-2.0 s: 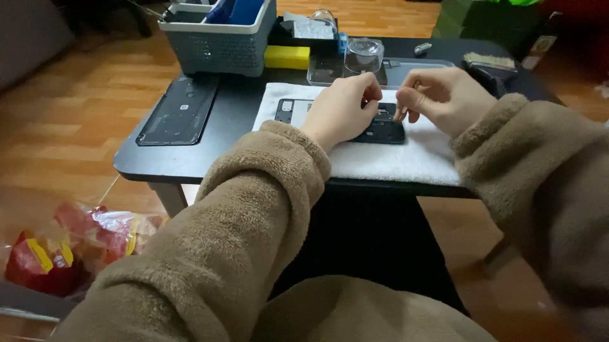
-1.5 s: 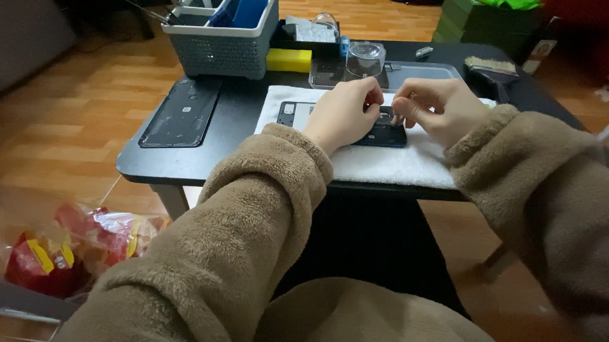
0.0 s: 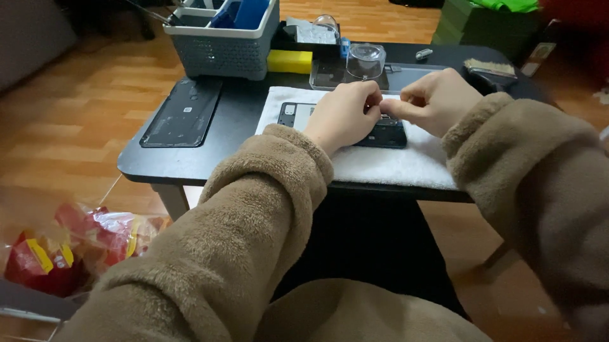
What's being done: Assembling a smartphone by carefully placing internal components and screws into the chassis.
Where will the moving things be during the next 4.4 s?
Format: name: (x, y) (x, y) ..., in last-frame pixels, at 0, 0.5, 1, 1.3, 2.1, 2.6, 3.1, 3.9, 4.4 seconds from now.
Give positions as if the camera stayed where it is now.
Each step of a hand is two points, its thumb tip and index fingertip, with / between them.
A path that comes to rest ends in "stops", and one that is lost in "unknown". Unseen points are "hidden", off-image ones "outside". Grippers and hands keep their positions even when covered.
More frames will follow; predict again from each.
opened black smartphone chassis: (343, 125) (343, 125) (342, 126) (342, 126) (343, 126) (343, 126) (342, 127) (343, 122) (348, 100)
small thin metal screwdriver: hidden hidden hidden hidden hidden hidden hidden (417, 101) (445, 90)
left hand: (377, 107)/(380, 105) (377, 108)/(382, 105) (376, 109)/(380, 107) (377, 108)/(381, 105) (378, 109)/(382, 106) (376, 109)/(381, 108) (367, 106)/(379, 107) (347, 131)/(322, 119) (334, 105)/(353, 95)
right hand: (391, 104)/(409, 125) (388, 101)/(411, 125) (388, 105)/(413, 127) (392, 111)/(395, 110) (392, 117)/(399, 121) (399, 124)/(402, 121) (396, 121)/(400, 119) (412, 82)/(434, 117) (444, 70)/(441, 107)

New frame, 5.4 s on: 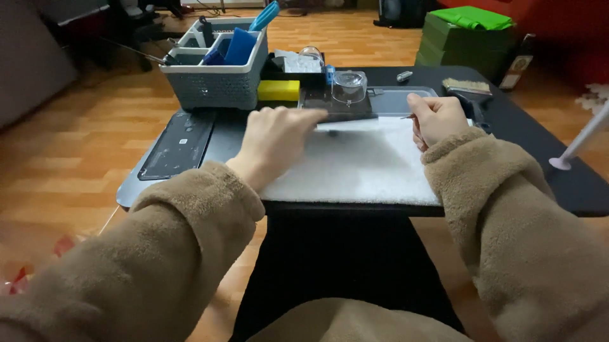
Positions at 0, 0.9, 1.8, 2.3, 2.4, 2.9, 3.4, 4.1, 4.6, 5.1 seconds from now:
opened black smartphone chassis: (324, 118) (316, 128) (315, 128) (323, 111) (324, 135) (333, 147) stops
small thin metal screwdriver: (413, 116) (413, 116) (413, 114) (441, 93) (433, 78) (390, 123) (388, 129) hidden hidden hidden
left hand: (310, 123)/(321, 117) (300, 129)/(314, 121) (296, 128)/(316, 124) (330, 81)/(326, 86) (337, 111)/(330, 121) (343, 129)/(342, 123) (353, 130)/(354, 126) (371, 148)/(368, 123) stops
right hand: (412, 100)/(410, 128) (410, 97)/(410, 128) (414, 96)/(413, 123) (422, 84)/(430, 86) (421, 69)/(433, 75) (383, 115)/(383, 127) (383, 115)/(378, 128) (365, 116)/(394, 142) (375, 130)/(404, 144) (373, 138)/(385, 132)

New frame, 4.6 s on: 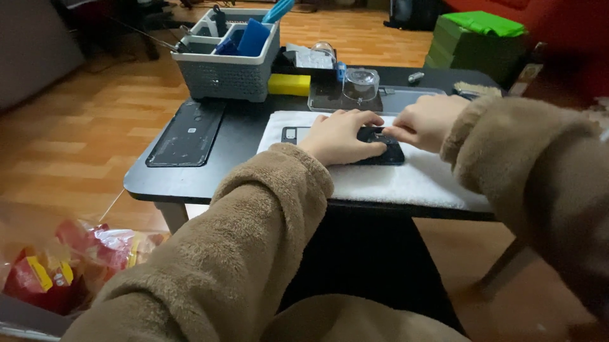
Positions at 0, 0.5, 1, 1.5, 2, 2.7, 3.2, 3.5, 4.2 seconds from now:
right hand: (388, 129)/(416, 145) (385, 137)/(397, 132) (395, 136)/(398, 133) (381, 140)/(399, 140) (388, 132)/(393, 134) (383, 124)/(407, 144) (373, 133)/(405, 141) (395, 138)/(399, 133) (382, 130)/(403, 135)

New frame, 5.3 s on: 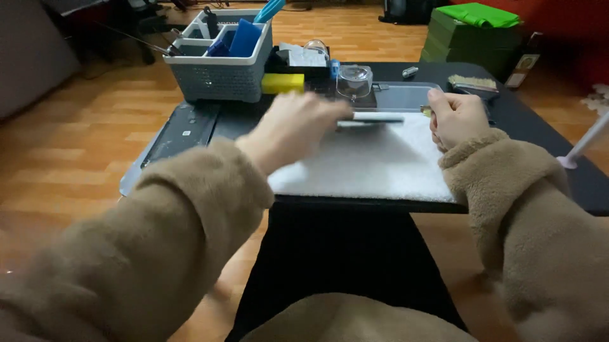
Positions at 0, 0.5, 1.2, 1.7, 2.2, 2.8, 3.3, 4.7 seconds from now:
opened black smartphone chassis: (343, 119) (337, 121) (333, 81) (322, 132) (323, 134) (337, 142) stops
left hand: (326, 126)/(339, 122) (321, 128)/(342, 118) (316, 62)/(328, 51) (323, 107)/(325, 118) (327, 105)/(326, 122) (344, 118)/(342, 123) (343, 121)/(340, 125) (344, 119)/(338, 127)
right hand: (433, 91)/(431, 127) (430, 94)/(426, 125) (399, 118)/(404, 128) (389, 145)/(385, 143) (393, 131)/(391, 134) (370, 103)/(371, 99) (363, 83)/(358, 75) (347, 75)/(358, 78)

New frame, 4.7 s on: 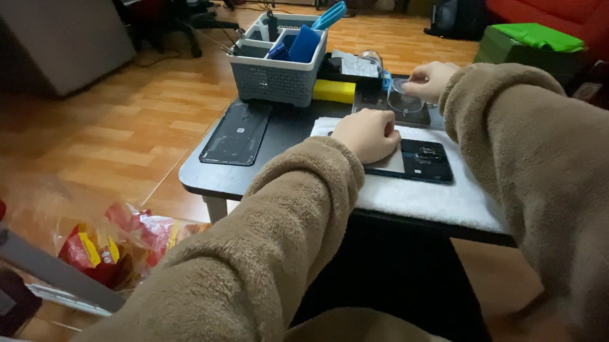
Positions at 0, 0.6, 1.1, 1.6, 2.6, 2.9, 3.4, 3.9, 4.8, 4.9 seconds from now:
small thin metal screwdriver: hidden hidden (423, 75) (433, 122) (443, 122) (449, 124) stops
left hand: (397, 133)/(389, 140) (398, 133)/(390, 141) (399, 134)/(390, 141) (428, 135)/(434, 128) (423, 131)/(428, 126) (424, 134)/(430, 127) stops
right hand: (400, 88)/(410, 91) (402, 92)/(410, 98) (417, 81)/(421, 85) (429, 126)/(437, 143) (442, 112)/(439, 115) (451, 105)/(439, 122) (451, 106)/(435, 122) (450, 105)/(437, 127) (457, 98)/(438, 126) (455, 100)/(439, 126)

